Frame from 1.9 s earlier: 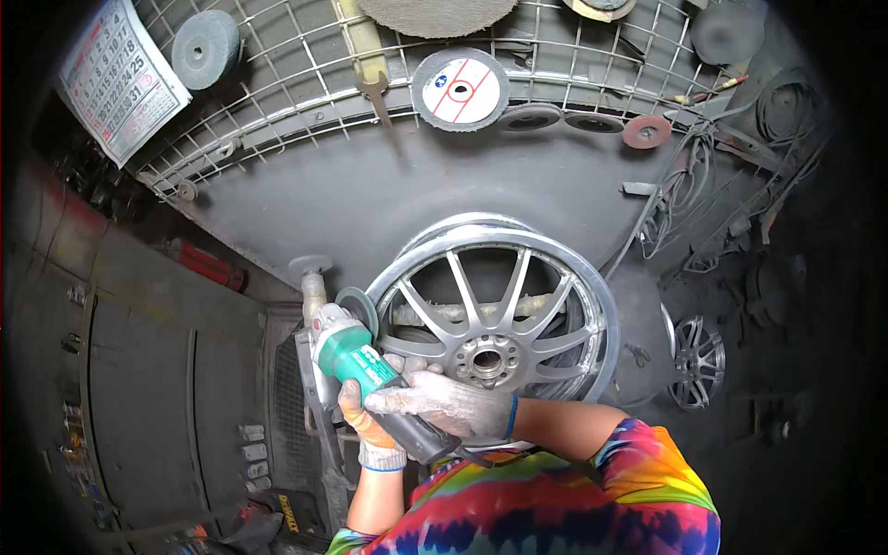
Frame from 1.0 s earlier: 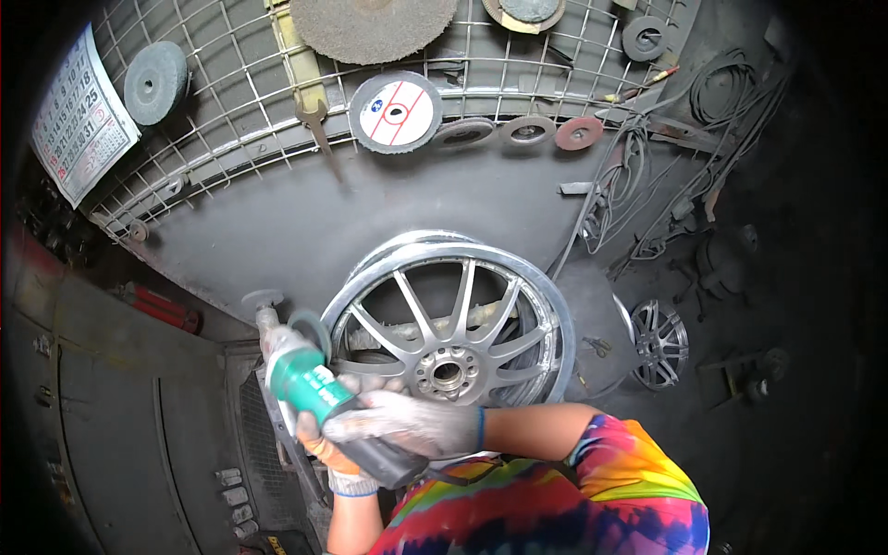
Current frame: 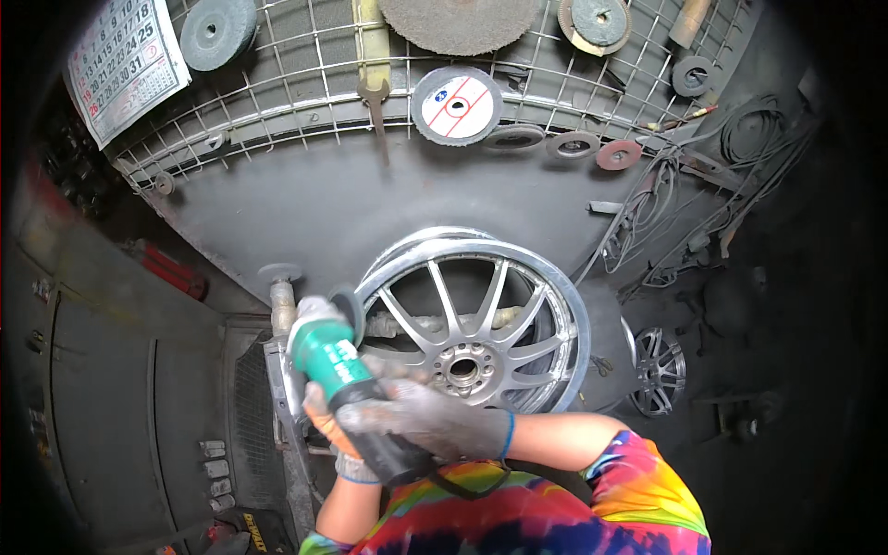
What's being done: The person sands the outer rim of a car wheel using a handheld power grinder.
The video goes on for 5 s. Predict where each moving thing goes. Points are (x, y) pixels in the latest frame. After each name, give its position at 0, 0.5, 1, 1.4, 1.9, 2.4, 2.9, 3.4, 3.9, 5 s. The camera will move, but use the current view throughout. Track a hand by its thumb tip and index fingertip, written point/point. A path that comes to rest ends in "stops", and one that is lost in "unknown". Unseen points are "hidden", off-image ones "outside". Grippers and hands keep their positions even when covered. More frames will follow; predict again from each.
green angle grinder: (341, 372) (481, 310) (399, 355) (460, 331) (448, 338) (500, 328) (467, 338) (527, 352) (501, 362) (401, 393)
silver alloy wheel: (462, 350) (462, 350) (462, 350) (462, 350) (462, 350) (462, 350) (462, 350) (462, 350) (436, 352) (464, 350)
left hand: (307, 384)/(377, 362) (467, 302)/(500, 314) (399, 381)/(423, 335) (476, 353)/(486, 331) (463, 366)/(474, 336) (521, 352)/(512, 335) (494, 359)/(490, 330) (535, 377)/(527, 364) (514, 400)/(511, 363) (424, 417)/(428, 380)
right hand: (359, 412)/(355, 401) (518, 361)/(470, 359) (414, 383)/(400, 374) (473, 365)/(447, 367) (457, 377)/(440, 365) (500, 365)/(466, 365) (465, 378)/(450, 367) (515, 388)/(489, 374) (540, 382)/(514, 386) (471, 402)/(469, 374)

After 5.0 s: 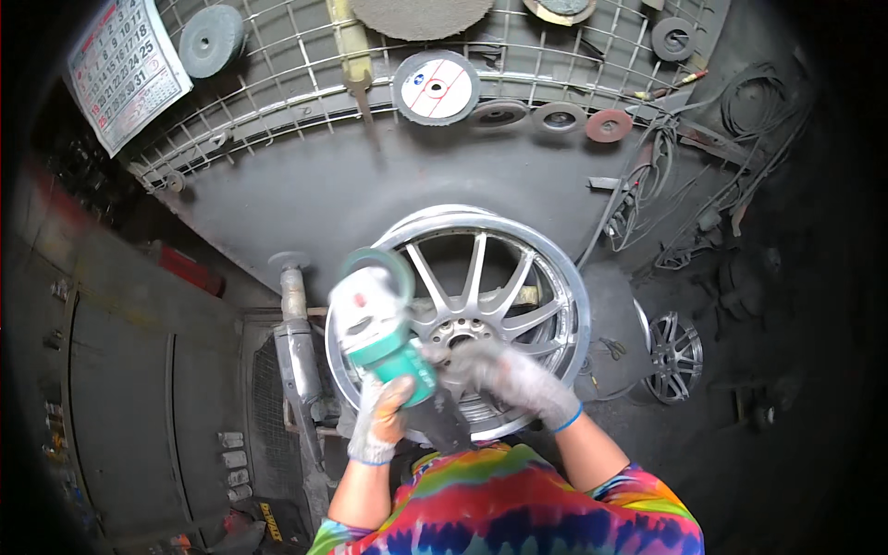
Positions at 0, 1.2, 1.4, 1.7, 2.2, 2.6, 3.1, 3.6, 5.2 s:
green angle grinder: (393, 361) (498, 316) (388, 317) (430, 300) (522, 290) (368, 311) (585, 315) (413, 274) (526, 351)
left hand: (412, 383)/(421, 350) (510, 339)/(516, 322) (361, 323)/(410, 306) (420, 280)/(452, 284) (527, 303)/(539, 294) (317, 301)/(402, 295) (604, 303)/(588, 323) (362, 234)/(420, 246) (518, 367)/(517, 355)
right hand: (466, 374)/(467, 347) (508, 379)/(470, 344) (404, 365)/(389, 336) (446, 334)/(427, 329) (528, 351)/(476, 345) (366, 321)/(349, 332) (600, 346)/(544, 334) (438, 272)/(387, 288) (502, 393)/(509, 378)

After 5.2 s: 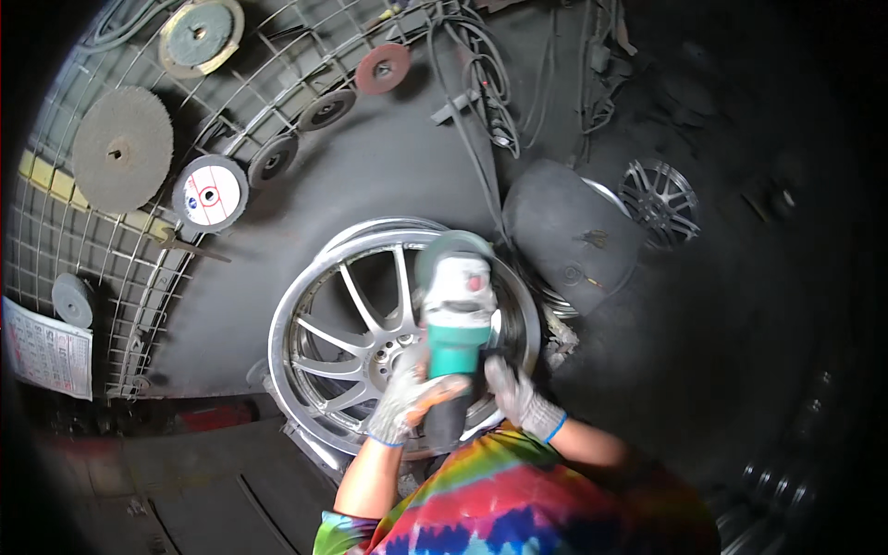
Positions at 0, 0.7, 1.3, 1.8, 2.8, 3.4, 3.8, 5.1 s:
green angle grinder: (452, 344) (337, 447) (359, 387) (298, 414) (257, 395) (310, 326) (287, 403) (375, 337)
left hand: (448, 368)/(451, 350) (366, 477)/(361, 429) (369, 413)/(359, 384) (292, 431)/(319, 389) (230, 397)/(269, 363) (275, 300)/(330, 297) (263, 415)/(292, 372) (396, 357)/(390, 331)
right hand: (479, 377)/(476, 361) (452, 254)/(448, 275) (412, 390)/(398, 369) (329, 434)/(330, 426) (277, 432)/(276, 420) (322, 332)/(293, 377) (299, 428)/(308, 424) (404, 387)/(391, 382)

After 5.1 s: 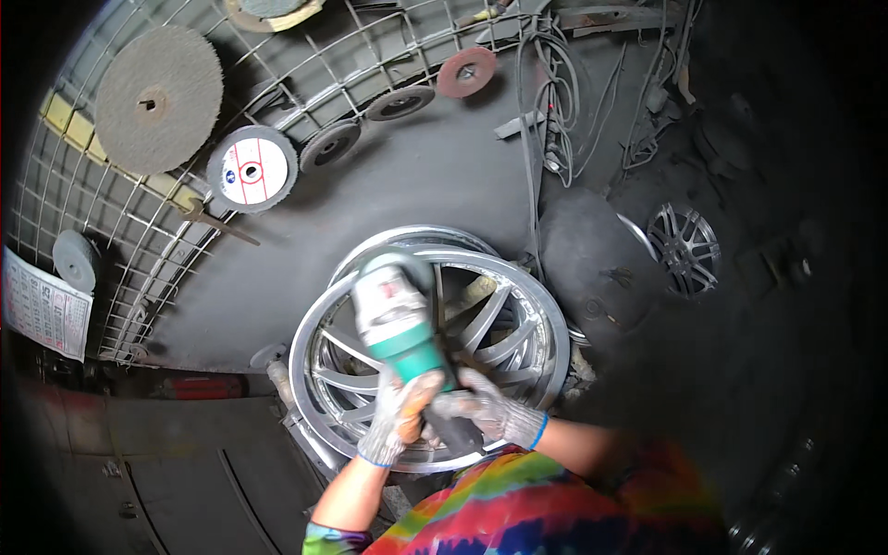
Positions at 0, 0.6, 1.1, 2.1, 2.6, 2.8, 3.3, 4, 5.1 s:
green angle grinder: (413, 352) (350, 398) (482, 335) (465, 330) (413, 347) (418, 341) (525, 377) (328, 498) (352, 404)
silver alloy wheel: (430, 355) (430, 355) (430, 355) (430, 355) (430, 355) (430, 355) (430, 355) (428, 357) (400, 375)
left hand: (435, 378)/(428, 347) (339, 410)/(368, 374) (495, 355)/(487, 344) (445, 302)/(465, 300) (438, 364)/(430, 335) (443, 358)/(435, 335) (527, 410)/(522, 370) (336, 535)/(325, 468) (355, 410)/(370, 385)
right hand: (437, 408)/(420, 398) (377, 448)/(360, 425) (501, 381)/(444, 399) (483, 341)/(413, 364) (438, 386)/(420, 387) (440, 385)/(421, 388) (509, 412)/(509, 399) (485, 267)/(475, 287) (386, 433)/(382, 426)

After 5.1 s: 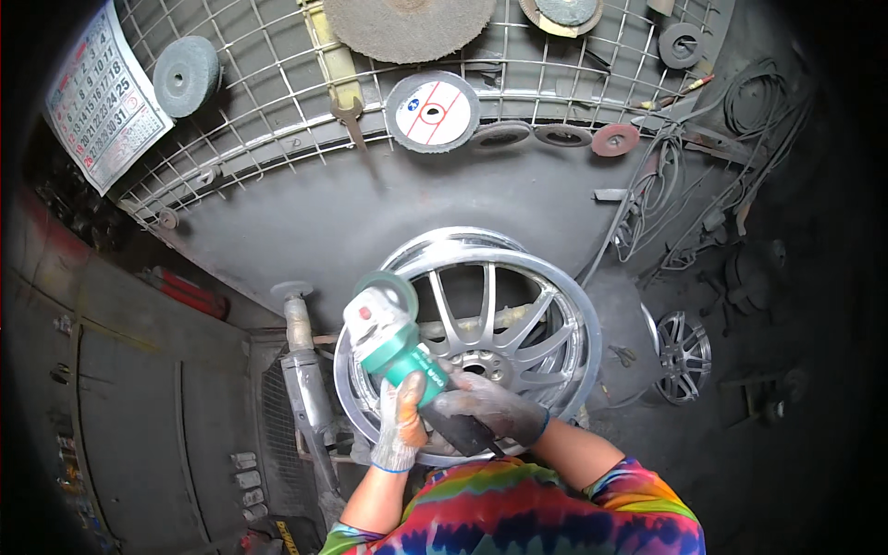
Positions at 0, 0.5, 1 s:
green angle grinder: (408, 366) (492, 349) (405, 357)
left hand: (417, 373)/(429, 356) (507, 375)/(516, 351) (392, 372)/(435, 346)
right hand: (439, 404)/(422, 399) (512, 403)/(468, 386) (431, 384)/(414, 383)

